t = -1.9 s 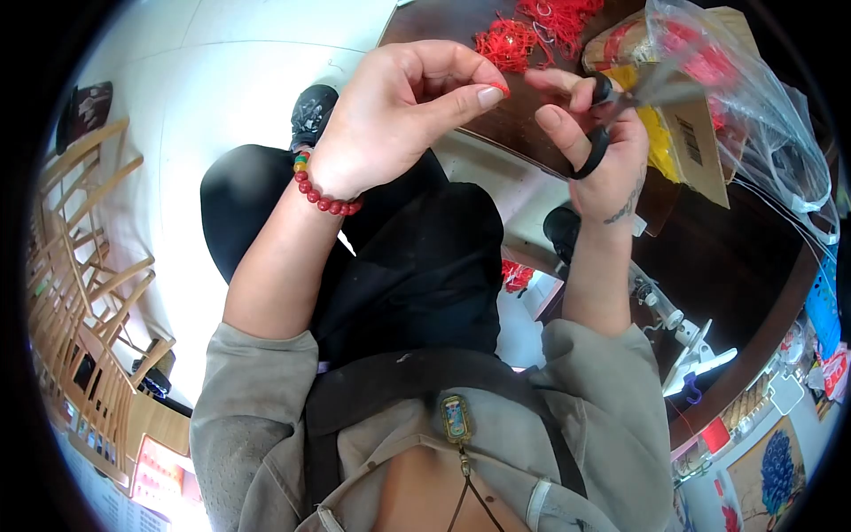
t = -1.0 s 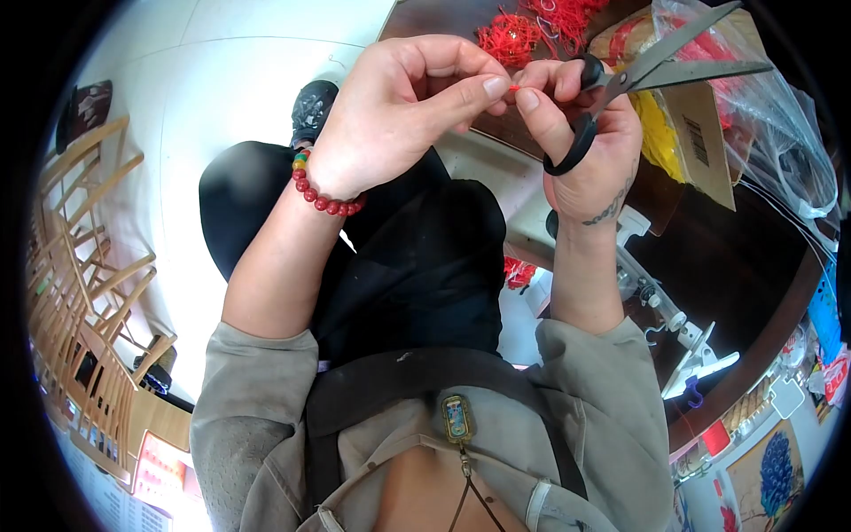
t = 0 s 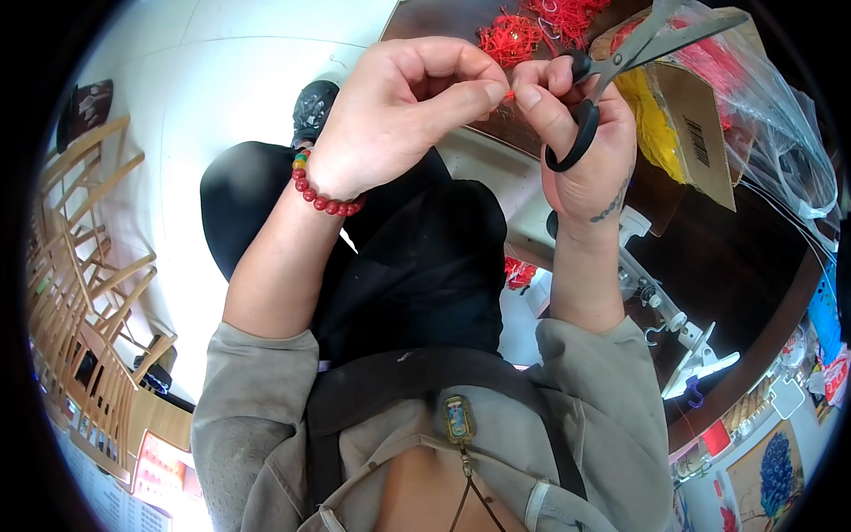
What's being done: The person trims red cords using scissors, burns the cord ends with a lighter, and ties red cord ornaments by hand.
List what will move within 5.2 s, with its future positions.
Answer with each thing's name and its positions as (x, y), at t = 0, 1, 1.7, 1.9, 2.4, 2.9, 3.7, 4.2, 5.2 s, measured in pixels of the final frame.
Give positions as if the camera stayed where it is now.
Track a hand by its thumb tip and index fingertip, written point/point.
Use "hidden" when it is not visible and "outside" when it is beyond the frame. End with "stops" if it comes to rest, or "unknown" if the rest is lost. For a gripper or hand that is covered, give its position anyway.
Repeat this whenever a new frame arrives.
black-handled scissors: (610, 68) (598, 104) (586, 105) (582, 101) (597, 90) (590, 90) (599, 91) (590, 87) (626, 96)
small knotted red cord ornament: (509, 97) (514, 77) (507, 81) (508, 82) (507, 84) (508, 86) (510, 88) (506, 91) (526, 82)
left hand: (498, 90)/(503, 93) (493, 92)/(498, 83) (495, 83)/(496, 80) (494, 81)/(496, 78) (489, 87)/(487, 84) (478, 90)/(482, 85) (485, 91)/(485, 89) (484, 90)/(486, 91) (503, 97)/(517, 66)
right hand: (525, 95)/(552, 85) (512, 100)/(554, 73) (522, 92)/(553, 93) (521, 94)/(551, 97) (513, 92)/(539, 75) (518, 92)/(549, 87) (519, 99)/(545, 88) (512, 92)/(540, 79) (543, 87)/(574, 92)

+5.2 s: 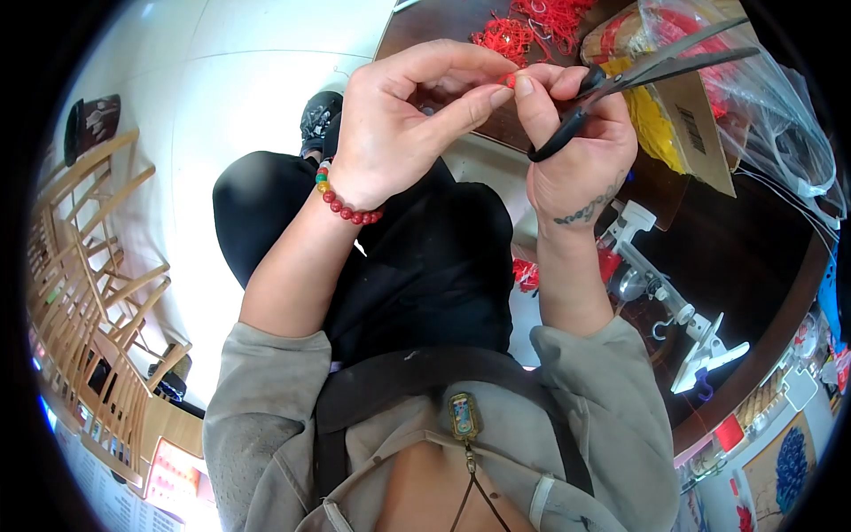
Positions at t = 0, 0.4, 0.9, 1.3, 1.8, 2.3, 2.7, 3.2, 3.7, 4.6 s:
black-handled scissors: (608, 86) (615, 108) (628, 92) (619, 116) (611, 98) (638, 84) (631, 84) (621, 134) (596, 92) (571, 109)
small knotted red cord ornament: (511, 81) (511, 80) (496, 70) (508, 88) (514, 96) (526, 102) (525, 103) (510, 102) (508, 98) (505, 79)
left hand: (490, 97)/(502, 67) (492, 92)/(505, 68) (478, 76)/(490, 69) (491, 97)/(500, 82) (492, 109)/(501, 81) (479, 73)/(519, 100) (484, 81)/(519, 100) (497, 106)/(511, 100) (495, 114)/(509, 97) (487, 84)/(502, 82)
right hand: (527, 84)/(558, 87) (525, 88)/(561, 90) (550, 79)/(583, 78) (539, 110)/(567, 105) (528, 104)/(557, 97) (558, 89)/(583, 84) (556, 90)/(579, 85) (537, 115)/(569, 101) (523, 107)/(552, 104) (504, 144)/(534, 129)

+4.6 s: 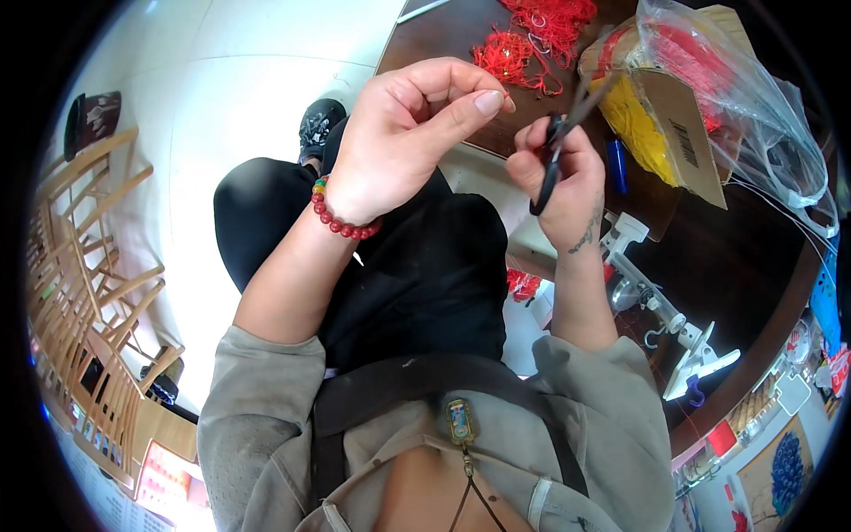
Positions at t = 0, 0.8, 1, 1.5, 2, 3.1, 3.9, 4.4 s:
black-handled scissors: (568, 125) (526, 137) (527, 138) (623, 129) (553, 130) (521, 134) (606, 137) (552, 118)
small knotted red cord ornament: (507, 96) (498, 107) (497, 108) (515, 126) (513, 111) (506, 111) (461, 116) (458, 122)
left hand: (489, 101)/(503, 99) (496, 116)/(510, 114) (492, 114)/(505, 115) (497, 128)/(501, 126) (494, 117)/(501, 110) (498, 118)/(498, 115) (419, 52)/(437, 69) (406, 58)/(430, 75)
right hand: (503, 158)/(532, 144) (495, 182)/(535, 165) (499, 176)/(542, 171) (530, 137)/(564, 126) (489, 177)/(529, 147) (483, 169)/(519, 157) (508, 141)/(541, 128) (474, 137)/(504, 127)

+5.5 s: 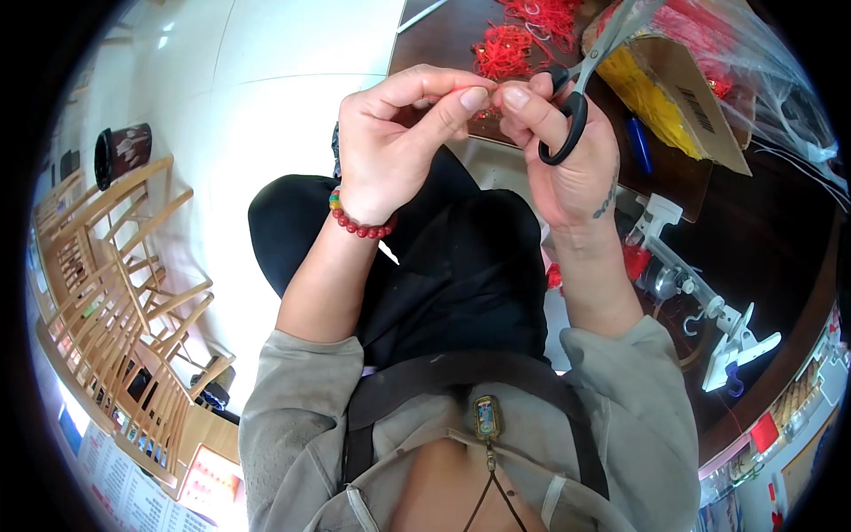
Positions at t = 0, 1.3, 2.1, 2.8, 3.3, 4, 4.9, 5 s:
black-handled scissors: (588, 65) (471, 111) (690, 429) (649, 503) (628, 527) (640, 352) (504, 353) (504, 353)
small knotted red cord ornament: (491, 98) (454, 92) (543, 161) (598, 336) (587, 368) (529, 285) (478, 136) (481, 124)
left hand: (473, 96)/(482, 86) (450, 85)/(470, 81) (493, 101)/(551, 130) (591, 338)/(593, 334) (587, 367)/(590, 364) (522, 287)/(530, 279) (474, 130)/(473, 130) (476, 118)/(477, 118)
right hand: (515, 97)/(531, 92) (498, 141)/(548, 125) (578, 184)/(610, 170) (606, 341)/(618, 337) (605, 367)/(612, 351) (604, 204)/(628, 195) (528, 169)/(527, 164) (604, 155)/(604, 144)

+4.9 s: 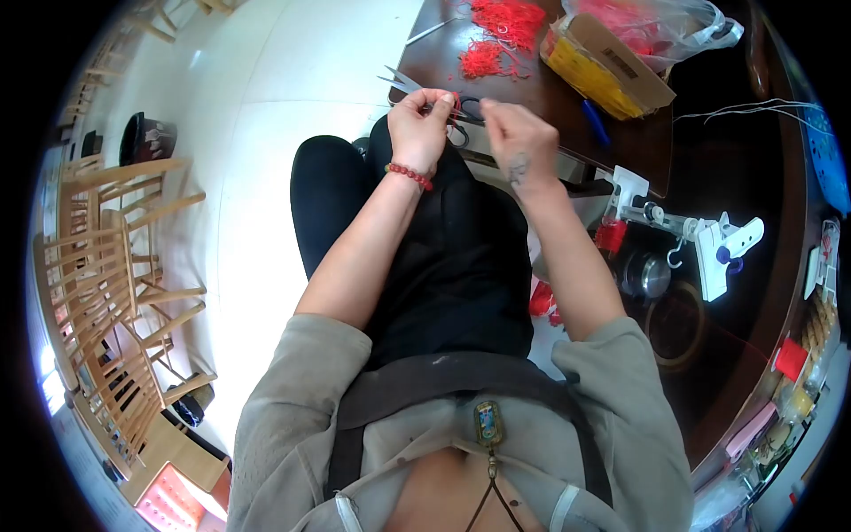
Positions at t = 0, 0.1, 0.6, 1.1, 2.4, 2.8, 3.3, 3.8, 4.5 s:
small knotted red cord ornament: (455, 101) (457, 93) (461, 92) (440, 89) (481, 138) (477, 138) (474, 141) stops
blue lighter: (596, 121) (596, 121) (590, 116) (496, 107) (530, 144) (533, 150) stops
left hand: (452, 96)/(452, 98) (453, 87)/(454, 90) (455, 87)/(455, 90) (430, 85)/(437, 86) (469, 151)/(474, 132) (461, 150)/(465, 137) (462, 150)/(463, 133) (466, 161)/(468, 139) (468, 155)/(471, 143)
right hand: (490, 111)/(489, 108) (550, 102)/(549, 95) (586, 116)/(599, 107) (480, 112)/(497, 99) (492, 146)/(480, 137) (490, 139)/(486, 135) (489, 144)/(485, 139) stops

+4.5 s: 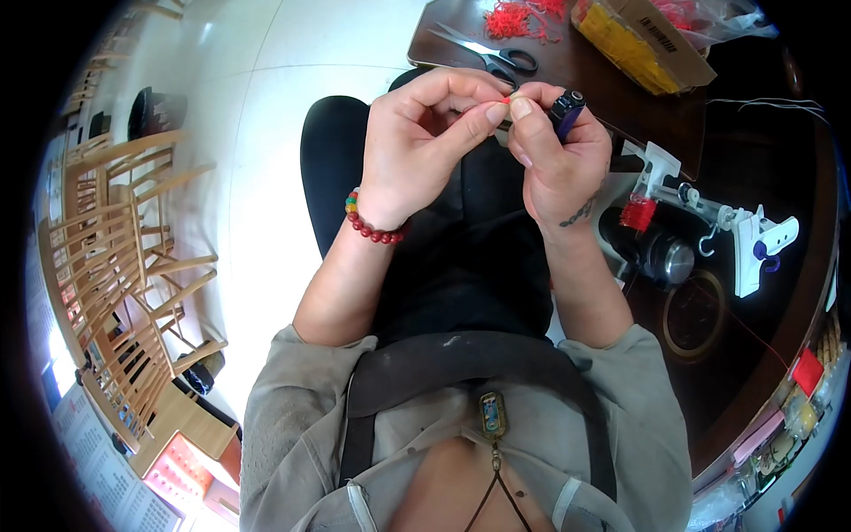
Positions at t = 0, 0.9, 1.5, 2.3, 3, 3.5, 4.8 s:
blue lighter: (565, 114) (559, 103) (552, 115) (540, 122) (533, 119) (548, 122) (546, 125)
right hand: (518, 102)/(515, 98) (526, 103)/(517, 85) (578, 88)/(535, 123) (565, 84)/(531, 127) (558, 84)/(526, 118) (571, 81)/(541, 131) (573, 85)/(535, 124)

